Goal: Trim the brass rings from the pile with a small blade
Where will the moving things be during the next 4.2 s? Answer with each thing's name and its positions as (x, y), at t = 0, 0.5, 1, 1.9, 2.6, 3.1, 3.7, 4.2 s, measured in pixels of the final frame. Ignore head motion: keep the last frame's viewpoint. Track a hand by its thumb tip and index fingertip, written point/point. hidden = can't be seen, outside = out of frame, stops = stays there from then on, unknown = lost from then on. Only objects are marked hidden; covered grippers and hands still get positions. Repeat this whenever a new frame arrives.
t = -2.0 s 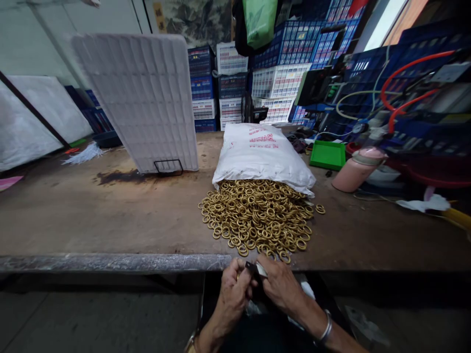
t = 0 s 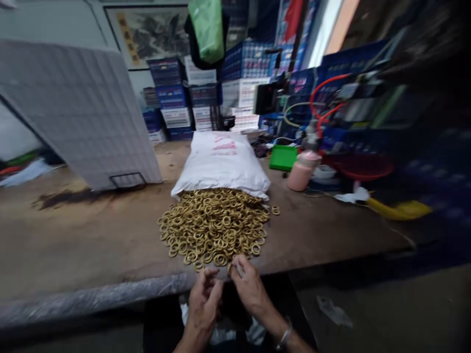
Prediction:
small blade with white handle: (239, 268) (231, 269) (223, 284) (222, 297) (222, 265) (223, 262) (219, 265) (220, 272)
brass ring: (230, 269) (218, 272) (209, 291) (209, 293) (204, 309) (198, 307) hidden hidden
left hand: (221, 283)/(217, 276) (216, 278)/(220, 282) (208, 298)/(213, 303) (210, 294)/(212, 307) (202, 298)/(210, 310) (202, 284)/(205, 292) (209, 262)/(208, 272) (210, 254)/(207, 264)
right hand: (232, 267)/(232, 269) (220, 270)/(222, 277) (211, 284)/(215, 292) (227, 300)/(221, 305) (231, 269)/(221, 260) (229, 265)/(222, 262) (218, 265)/(215, 266) (220, 266)/(217, 272)

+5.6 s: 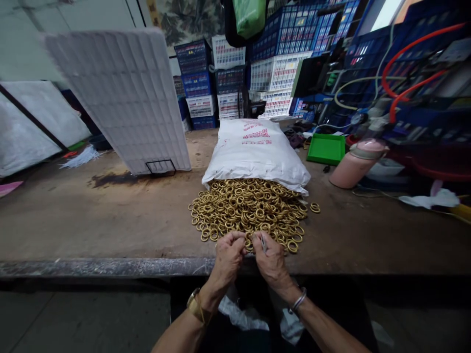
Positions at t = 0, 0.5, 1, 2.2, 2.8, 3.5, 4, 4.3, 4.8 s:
small blade with white handle: (263, 242) (245, 240) (261, 240) (256, 252) (255, 247) (257, 246) (248, 259) (247, 260) (256, 251)
brass ring: (248, 240) hidden hidden (244, 250) (242, 251) (245, 257) (236, 255) (235, 256) (247, 282)
right hand: (255, 237)/(252, 244) (251, 234)/(251, 244) (253, 235)/(259, 248) (250, 251)/(248, 257) (244, 244)/(247, 260) (247, 244)/(249, 255) (260, 267)/(248, 262) (261, 270)/(248, 263) (260, 260)/(253, 257)

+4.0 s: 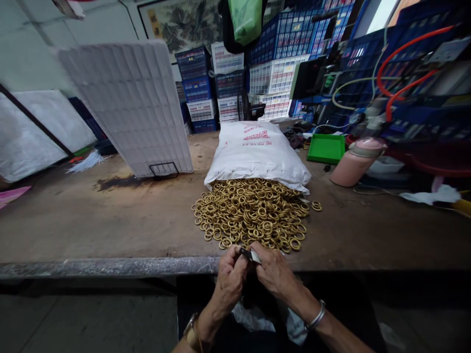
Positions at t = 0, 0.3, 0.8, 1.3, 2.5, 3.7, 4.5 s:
small blade with white handle: (252, 256) (251, 257) (259, 249) (253, 252) (250, 253) (243, 265) (246, 263)
brass ring: (240, 252) (239, 252) (251, 276) hidden hidden hidden hidden
left hand: (246, 253)/(246, 261) (245, 255)/(246, 263) (248, 274)/(248, 287) (232, 259)/(240, 271) (237, 260)/(239, 266) (233, 261)/(236, 271) (231, 268)/(233, 279)
right hand: (263, 264)/(251, 259) (265, 267)/(252, 261) (263, 257)/(257, 255) (240, 255)/(243, 271) (239, 249)/(246, 262) (252, 272)/(242, 270) (253, 268)/(244, 268)

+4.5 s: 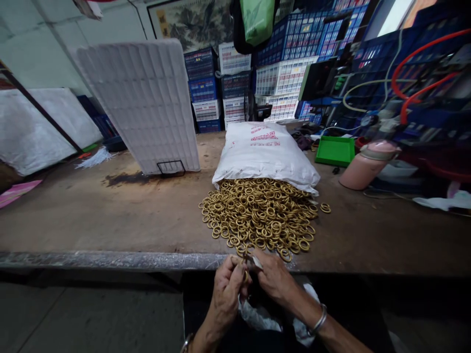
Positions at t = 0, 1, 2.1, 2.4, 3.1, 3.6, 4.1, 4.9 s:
small blade with white handle: (254, 261) (250, 257) (233, 241) (242, 247) (253, 251) (251, 248) stops
brass ring: (244, 263) (246, 289) (222, 284) hidden hidden hidden hidden hidden
left hand: (242, 264)/(243, 275) (240, 288)/(242, 299) (223, 266)/(225, 273) (225, 257)/(225, 265) (239, 252)/(239, 259) (241, 252)/(241, 257) (241, 254)/(241, 259) (234, 246)/(236, 252)
right hand: (262, 267)/(252, 266) (263, 265)/(254, 261) (240, 243)/(238, 240) (246, 250)/(242, 247) (244, 250)/(245, 257) (242, 246)/(246, 256) (241, 246)/(247, 256) (240, 253)/(243, 263)

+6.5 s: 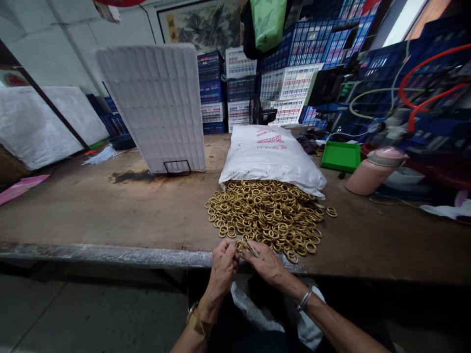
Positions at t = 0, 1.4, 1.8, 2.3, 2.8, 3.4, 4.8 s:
small blade with white handle: (250, 248) (246, 248) (249, 253) (246, 248) (250, 251) (261, 242) (243, 242)
brass ring: (240, 247) (237, 243) (237, 245) (237, 248) (243, 244) (221, 274) hidden
left hand: (237, 241)/(236, 250) (233, 235)/(232, 248) (238, 243)/(234, 253) (234, 234)/(231, 249) (238, 230)/(236, 243) (225, 259)/(221, 269) (237, 251)/(236, 255)
right hand: (242, 249)/(245, 258) (242, 249)/(246, 256) (240, 250)/(246, 260) (241, 246)/(244, 255) (247, 252)/(247, 258) (256, 240)/(257, 249) (246, 245)/(244, 248)

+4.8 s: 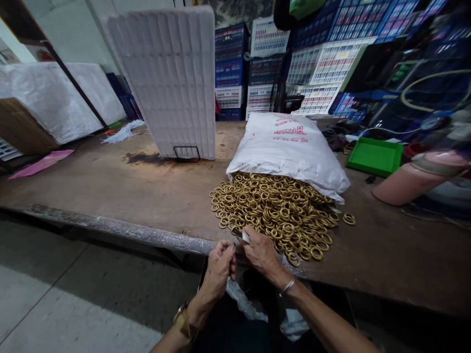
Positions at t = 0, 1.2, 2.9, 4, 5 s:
small blade with white handle: (243, 235) (271, 253) (247, 251) (270, 251) (268, 251)
left hand: (235, 244)/(233, 248) (257, 254)/(255, 263) (280, 288)/(279, 295) (254, 253)/(257, 259) (254, 255)/(255, 266)
right hand: (245, 239)/(243, 241) (260, 248)/(260, 260) (253, 256)/(250, 245) (259, 249)/(263, 261) (257, 250)/(258, 256)

